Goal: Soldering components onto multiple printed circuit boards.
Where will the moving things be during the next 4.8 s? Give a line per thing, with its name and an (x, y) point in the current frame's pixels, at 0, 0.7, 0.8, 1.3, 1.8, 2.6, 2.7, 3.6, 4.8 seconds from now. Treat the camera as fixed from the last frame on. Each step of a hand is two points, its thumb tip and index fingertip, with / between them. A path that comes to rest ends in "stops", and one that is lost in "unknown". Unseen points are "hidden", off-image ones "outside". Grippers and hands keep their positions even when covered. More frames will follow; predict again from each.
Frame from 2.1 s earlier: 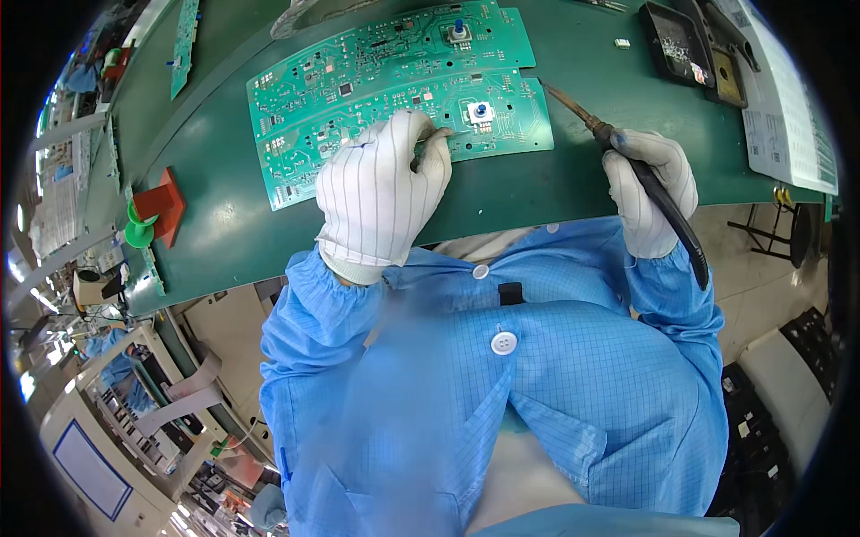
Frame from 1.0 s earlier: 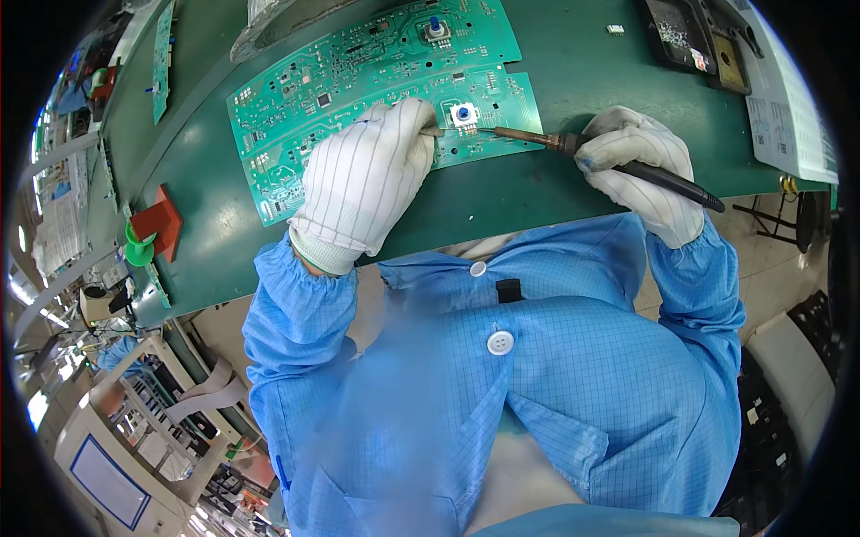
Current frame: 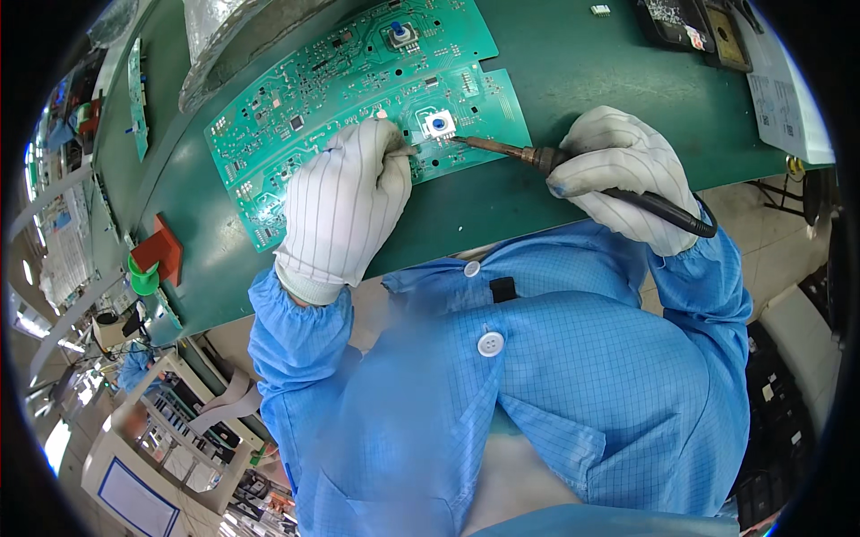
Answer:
black soldering iron: (578, 168) (577, 151) (576, 157) (572, 152) (567, 151) (569, 146) (567, 143) (698, 45) outside
thin solder wire: (421, 145) (430, 141) (433, 140) (439, 132) (438, 129) (444, 125) (440, 125) hidden (238, 59)
left hand: (393, 151)/(389, 144) (407, 153)/(402, 144) (414, 151)/(403, 142) (419, 142)/(407, 134) (417, 139)/(407, 131) (425, 133)/(414, 128) (421, 132)/(410, 127) (449, 99)/(441, 88) (235, 73)/(234, 67)
right hand: (568, 200)/(565, 184) (574, 196)/(561, 183) (574, 196)/(560, 182) (577, 190)/(562, 179) (570, 179)/(553, 176) (568, 178)/(554, 174) (566, 178)/(553, 174) (680, 61)/(677, 35) (595, 5)/outside

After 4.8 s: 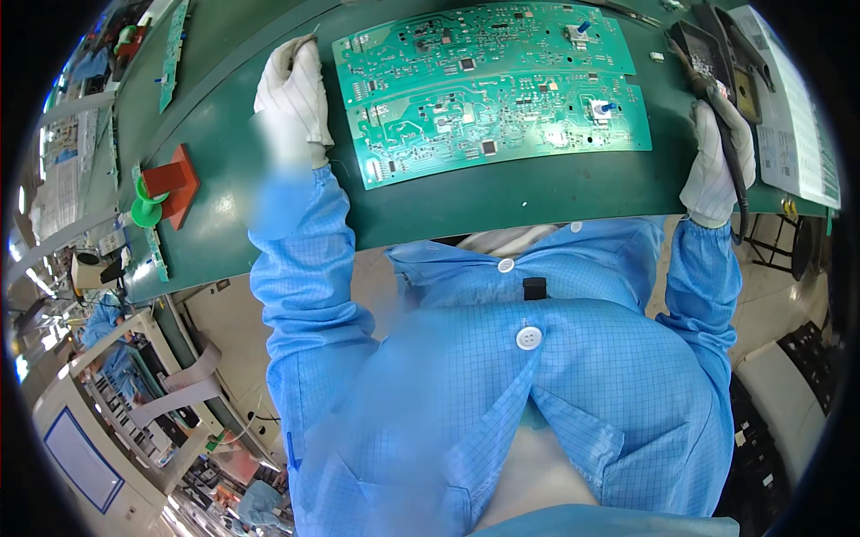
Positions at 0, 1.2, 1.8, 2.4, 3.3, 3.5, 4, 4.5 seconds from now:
black soldering iron: (718, 107) (694, 62) (687, 60) (748, 56) (726, 20) stops
thin solder wire: (316, 31) (312, 35) (306, 39) hidden hidden hidden (354, 53) (355, 55)
narrow green circuit board: (486, 43) (481, 41) (476, 41) (478, 40) (499, 44) (521, 97) (521, 124) (524, 131)
narrow green circuit board: (497, 121) (512, 123) (504, 122) (498, 115) (493, 77) (514, 66) (506, 77) (507, 77)
left hand: (308, 46)/(307, 38) (352, 65)/(334, 58) (345, 66)/(327, 63) (334, 74)/(313, 70) (308, 94)/(264, 113) (342, 124)/(288, 138) (374, 87)/(355, 70) (379, 89)/(343, 62)
right hand: (699, 116)/(706, 94) (684, 70)/(690, 57) (675, 66)/(680, 50) (766, 68)/(761, 64) (644, 75)/(642, 62) (654, 82)/(646, 62) (645, 89)/(642, 64) (640, 94)/(645, 67)

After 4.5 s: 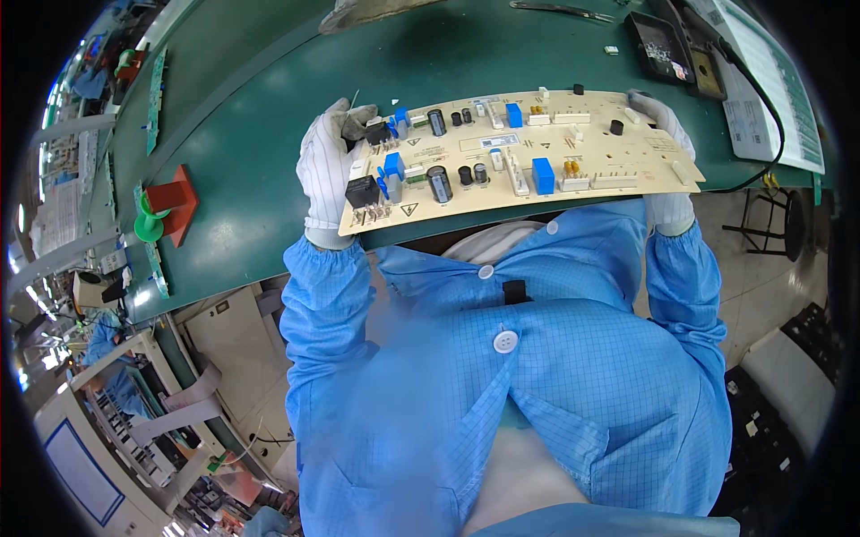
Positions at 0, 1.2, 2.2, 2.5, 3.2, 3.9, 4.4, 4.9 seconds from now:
thin solder wire: (355, 98) (348, 88) hidden hidden (231, 59) (279, 120) hidden hidden
narrow green circuit board: (517, 172) (627, 216) hidden hidden outside stops
narrow green circuit board: (500, 118) (533, 118) (200, 142) (148, 72) (136, 121) stops
green double circuit board panel: hidden hidden outside outside outside (729, 206) (508, 157) (487, 133)
left hand: (378, 133)/(343, 105) (406, 139)/(362, 127) unknown
right hand: (629, 125)/(633, 97) (649, 103)/(643, 70) unknown

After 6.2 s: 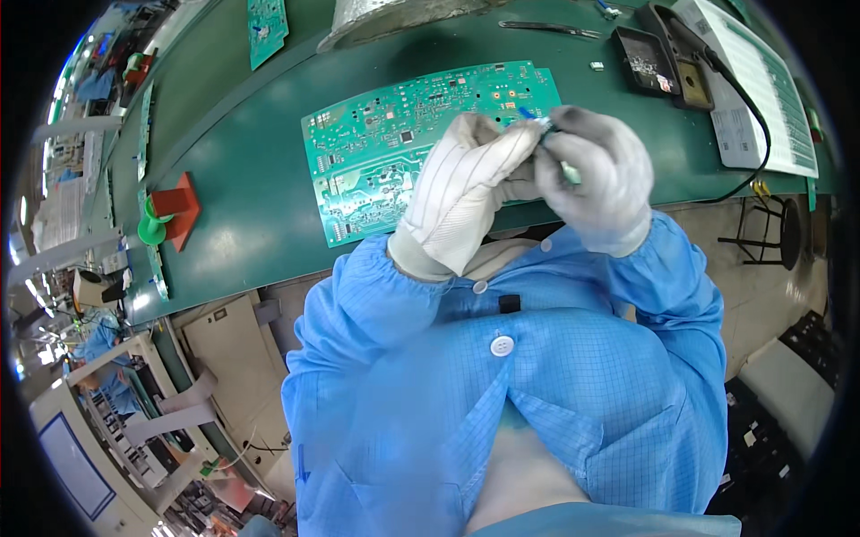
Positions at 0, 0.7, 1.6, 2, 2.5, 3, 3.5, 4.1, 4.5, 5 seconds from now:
black soldering iron: (699, 46) (699, 46) (699, 46) hidden hidden hidden hidden (761, 115) (613, 168) (608, 170)
thin solder wire: hidden (511, 98) hidden hidden (545, 152) hidden hidden hidden (525, 70) (527, 79)
rotary encoder with blue shaft: (548, 129) (533, 76) (506, 92) (504, 84) (507, 83) (508, 83) (528, 100) stops
rotary encoder with blue shaft: (529, 117) (494, 150) (488, 120) (502, 140) (520, 166) (523, 170) (538, 184) stops
left hand: (511, 117)/(532, 135) (504, 152)/(481, 129) (490, 126)/(480, 109) (481, 120)/(478, 106) (515, 172)/(524, 157) (519, 176)/(530, 159) (480, 180)/(441, 160) (375, 124)/(381, 115) (496, 57)/(487, 46) (507, 64)/(497, 52)
right hand: (550, 147)/(552, 140) (528, 93)/(519, 70) (504, 105)/(500, 85) (503, 102)/(507, 86) (503, 101)/(506, 84) (504, 101)/(507, 83) (691, 72)/(688, 63) (753, 123)/(754, 106) (586, 164)/(600, 151) (580, 168)/(594, 155)

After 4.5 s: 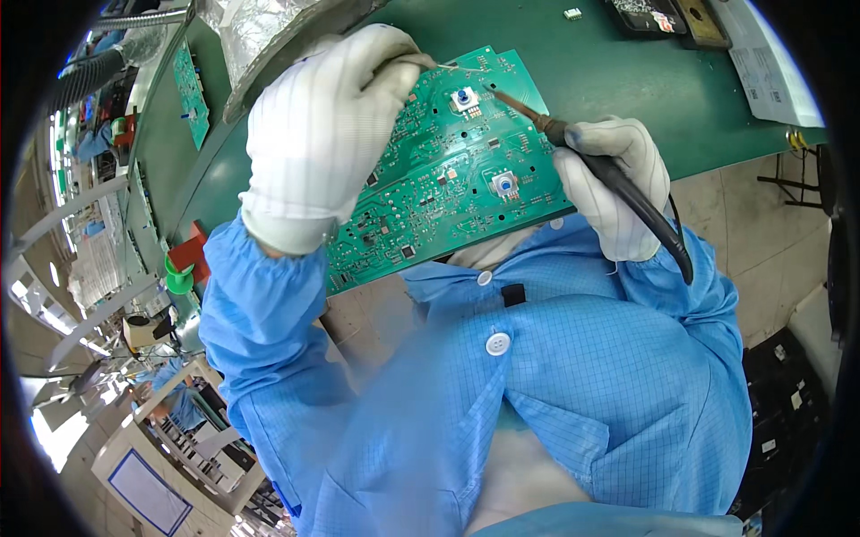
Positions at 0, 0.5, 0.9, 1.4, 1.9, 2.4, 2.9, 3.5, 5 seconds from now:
black soldering iron: (591, 158) (594, 151) (591, 149) (595, 149) (601, 147) (603, 146) (622, 154) (516, 196) (488, 230)
thin solder wire: (450, 67) (464, 71) (471, 75) (481, 77) (471, 72) (453, 63) (454, 37) (469, 82) (470, 93)
left hand: (407, 68)/(397, 53) (432, 63)/(418, 51) (445, 62)/(435, 56) (465, 67)/(457, 55) (449, 77)/(421, 73) (489, 87)/(425, 85) (430, 78)/(434, 55) (447, 93)/(429, 92) (448, 101)/(442, 90)
right hand: (560, 156)/(570, 141) (557, 157)/(567, 145) (559, 153)/(566, 139) (565, 152)/(573, 135) (561, 156)/(571, 139) (567, 157)/(576, 137) (592, 157)/(599, 144) (526, 165)/(519, 149) (503, 177)/(498, 161)

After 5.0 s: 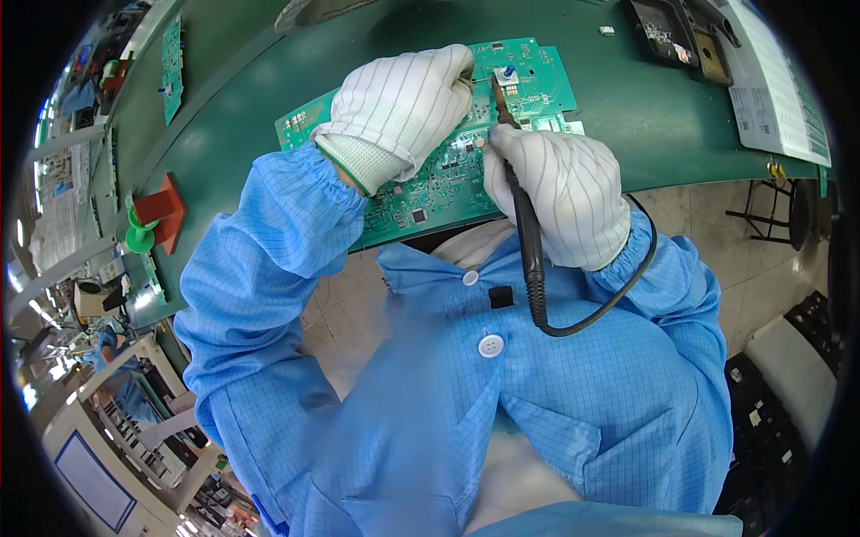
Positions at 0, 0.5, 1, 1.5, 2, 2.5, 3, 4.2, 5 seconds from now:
black soldering iron: (517, 175) (509, 182) (585, 182) (619, 113) (622, 103) (607, 111) (602, 120) (601, 130) (602, 131)
thin solder wire: (478, 81) (490, 38) (464, 41) (460, 101) (471, 94) (469, 91) (473, 91) (478, 96) (484, 91)
left hand: (457, 84)/(451, 74) (501, 63)/(461, 57) (500, 67)/(427, 59) (439, 105)/(421, 103) (449, 95)/(436, 93) (446, 86)/(436, 82) (447, 86)/(439, 83) (457, 99)/(449, 92) (465, 96)/(453, 89)
right hand: (501, 159)/(502, 141) (496, 165)/(495, 139) (554, 159)/(559, 142) (589, 110)/(614, 88) (609, 114)/(608, 95) (596, 133)/(598, 113) (591, 141)/(593, 121) (592, 154)/(586, 130) (596, 153)/(582, 128)

